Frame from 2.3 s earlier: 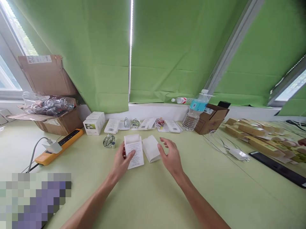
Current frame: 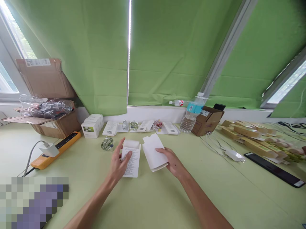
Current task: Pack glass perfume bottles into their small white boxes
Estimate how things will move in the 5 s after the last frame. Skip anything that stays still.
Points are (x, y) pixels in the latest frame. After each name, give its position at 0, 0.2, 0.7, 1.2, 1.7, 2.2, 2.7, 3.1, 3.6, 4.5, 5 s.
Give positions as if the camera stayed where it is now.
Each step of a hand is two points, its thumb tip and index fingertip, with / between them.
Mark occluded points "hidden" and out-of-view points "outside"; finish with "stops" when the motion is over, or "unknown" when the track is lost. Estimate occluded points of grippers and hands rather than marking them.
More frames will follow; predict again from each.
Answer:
small white box with printed text: (131, 161) (133, 163) (136, 168) (136, 166) (135, 164) (140, 166) (141, 165) (141, 165) (143, 170) (147, 178) (147, 176)
plain white cardboard insert: (155, 152) (156, 152) (159, 152) (157, 148) (156, 150) (160, 149) (162, 148) (162, 147) (166, 142) (162, 142) (158, 146)
left hand: (132, 151)/(125, 139) (133, 154)/(130, 143) (137, 157)/(134, 147) (137, 157)/(129, 148) (136, 156)/(128, 148) (138, 160)/(133, 147) (140, 161)/(135, 149) (140, 160)/(136, 150) (141, 162)/(138, 152) (146, 169)/(144, 158) (146, 168)/(142, 156)
right hand: (156, 149)/(153, 149) (159, 146)/(151, 147) (161, 144)/(149, 142) (160, 143)/(151, 145) (159, 145)/(152, 145) (163, 144)/(155, 143) (165, 143)/(156, 143) (165, 143)/(157, 143) (170, 140)/(166, 137) (166, 145)/(164, 137) (159, 150)/(158, 141)

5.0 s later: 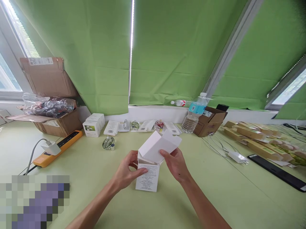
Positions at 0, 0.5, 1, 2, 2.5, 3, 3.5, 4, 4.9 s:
small white box with printed text: (148, 176) (147, 176) (148, 174) (146, 169) stops
plain white cardboard insert: (159, 146) (155, 150) (155, 150) (154, 152) (154, 151) (155, 151) (154, 150) (152, 150) (151, 151)
left hand: (147, 169)/(144, 156) (147, 169)/(142, 159) (145, 167)/(142, 156) (142, 165)/(138, 149) (142, 165)/(139, 148) (141, 164)/(140, 148) (141, 163)/(142, 147) (141, 163)/(141, 151) (141, 164)/(139, 148)
right hand: (161, 150)/(160, 141) (156, 154)/(155, 145) (156, 156)/(155, 148) (153, 159)/(152, 151) (154, 158)/(155, 146) (155, 157)/(157, 146) (155, 156)/(157, 144) stops

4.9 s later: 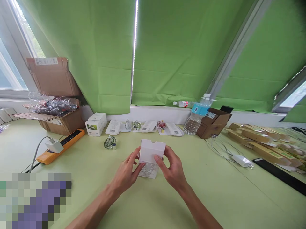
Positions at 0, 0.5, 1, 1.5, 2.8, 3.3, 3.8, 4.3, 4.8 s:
plain white cardboard insert: (153, 151) (152, 151) (151, 153) (151, 154) (151, 156) stops
right hand: (157, 156)/(157, 145) (157, 156)/(159, 143) (157, 157)/(155, 149) (156, 158)/(153, 151) (155, 159)/(152, 155) stops

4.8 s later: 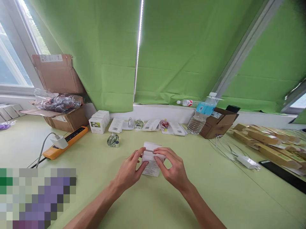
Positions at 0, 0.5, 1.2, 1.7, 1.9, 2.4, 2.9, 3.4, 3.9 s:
small white box with printed text: (152, 168) (152, 168) (152, 168) (151, 168) (151, 168) (151, 168) (151, 168) (151, 166) (152, 160)
left hand: (146, 162)/(147, 150) (146, 163)/(146, 150) (146, 162)/(147, 150) (146, 162)/(146, 149) (146, 162)/(146, 149) (145, 162)/(144, 149) (145, 162)/(144, 150) (146, 163)/(141, 145) (146, 165)/(143, 147)
right hand: (158, 159)/(155, 155) (158, 159)/(154, 155) (158, 159)/(154, 155) (156, 159)/(152, 154) (156, 160)/(151, 155) (154, 162)/(147, 160) (153, 162)/(148, 156) (154, 159)/(150, 152) (155, 157)/(159, 140)

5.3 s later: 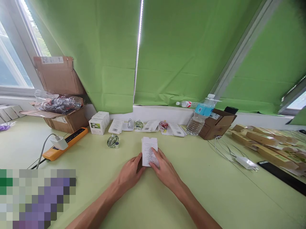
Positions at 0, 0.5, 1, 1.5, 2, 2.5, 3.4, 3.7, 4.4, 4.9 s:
small white box with printed text: (150, 153) (150, 154) (148, 151) (158, 150) stops
round glass perfume bottle with silver cap: (113, 141) (113, 141) (113, 141) (113, 141) (114, 140) (115, 141) (127, 147) (134, 153) (139, 159) (139, 159)
left hand: (145, 167)/(148, 155) (143, 167)/(147, 155) (138, 167)/(145, 158) (127, 147)/(125, 138) (123, 146)/(111, 135) (121, 145)/(113, 136) (132, 152)/(128, 143) (139, 160)/(136, 149) (144, 166)/(143, 157) (142, 166)/(144, 159)
right hand: (152, 162)/(151, 148) (152, 162)/(151, 152) (145, 173)/(139, 160) (147, 167)/(143, 161) (149, 165)/(145, 160) (144, 172)/(140, 165) (146, 167)/(142, 161) (146, 168)/(142, 160) (146, 166)/(144, 164) (145, 166)/(143, 163)

